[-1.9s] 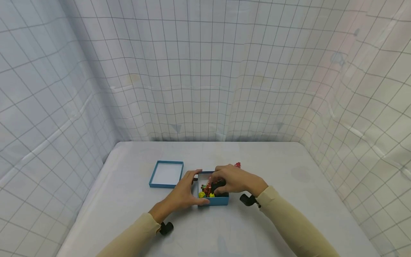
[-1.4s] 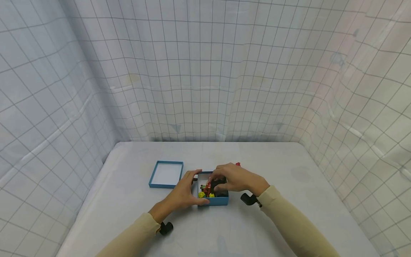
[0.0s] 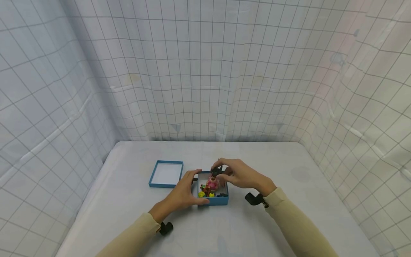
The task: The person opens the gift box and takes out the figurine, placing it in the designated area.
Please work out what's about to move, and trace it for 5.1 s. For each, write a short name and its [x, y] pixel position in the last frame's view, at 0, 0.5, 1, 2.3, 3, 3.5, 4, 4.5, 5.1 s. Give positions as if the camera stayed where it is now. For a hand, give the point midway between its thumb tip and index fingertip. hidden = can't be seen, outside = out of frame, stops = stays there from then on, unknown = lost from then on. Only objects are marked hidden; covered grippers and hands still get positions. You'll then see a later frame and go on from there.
yellow figurine with dark pointed hood: [217, 172] [221, 168] [230, 162] [250, 156] [250, 164] [250, 168] stops
right hand: [208, 174] [213, 170] [220, 165] [240, 156] [241, 163] [241, 167] stops

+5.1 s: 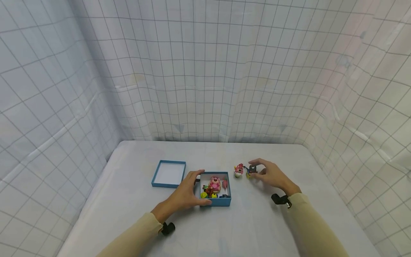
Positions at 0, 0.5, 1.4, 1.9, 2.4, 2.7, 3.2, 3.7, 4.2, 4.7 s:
right hand: [243, 169] [245, 166] [227, 171] [218, 178] [210, 184] [205, 186] [200, 190] stops

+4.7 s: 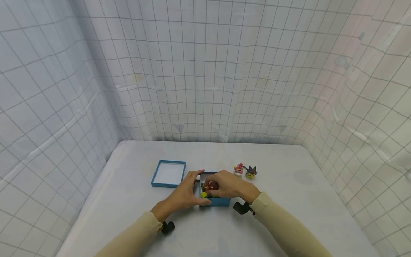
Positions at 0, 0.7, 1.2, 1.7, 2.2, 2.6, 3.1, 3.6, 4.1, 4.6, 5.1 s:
orange fox figurine in green shirt: [209, 188] [209, 187] [210, 186] [210, 184] [211, 183] [213, 182] [215, 181] [217, 178] [220, 176] [225, 173] [233, 169]
right hand: [200, 191] [200, 190] [200, 189] [202, 187] [205, 185] [205, 186] [207, 182] [210, 177] [213, 175] [217, 173] [224, 167]

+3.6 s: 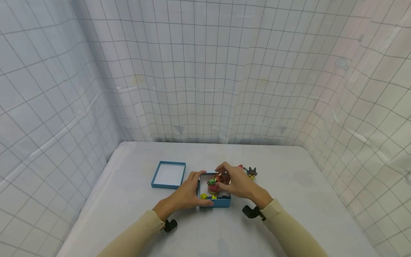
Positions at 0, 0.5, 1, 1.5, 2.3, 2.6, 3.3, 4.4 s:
orange fox figurine in green shirt: [217, 179] [220, 177] [225, 174] [233, 170] [247, 163] [252, 162] [264, 161] [264, 171]
right hand: [210, 178] [213, 177] [217, 174] [224, 168] [240, 162] [245, 161] [257, 160] [256, 170]

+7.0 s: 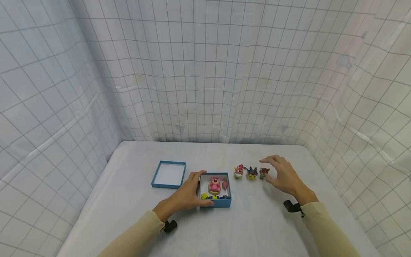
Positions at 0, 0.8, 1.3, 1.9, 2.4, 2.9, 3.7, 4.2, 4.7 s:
right hand: [255, 167] [246, 166] [235, 170] [218, 177] [210, 183] [206, 186] stops

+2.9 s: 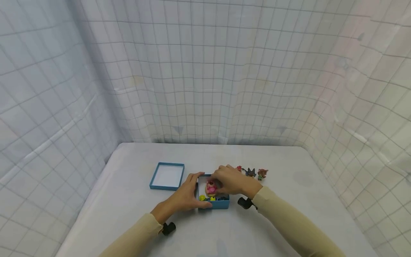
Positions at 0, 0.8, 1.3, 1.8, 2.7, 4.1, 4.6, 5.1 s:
pink bear figurine on cream base: [212, 188] [211, 189] [211, 190] [212, 189] [213, 187] [222, 185] [226, 185] [230, 186]
right hand: [204, 188] [203, 190] [203, 190] [204, 189] [205, 186] [214, 185] [218, 184] [223, 185]

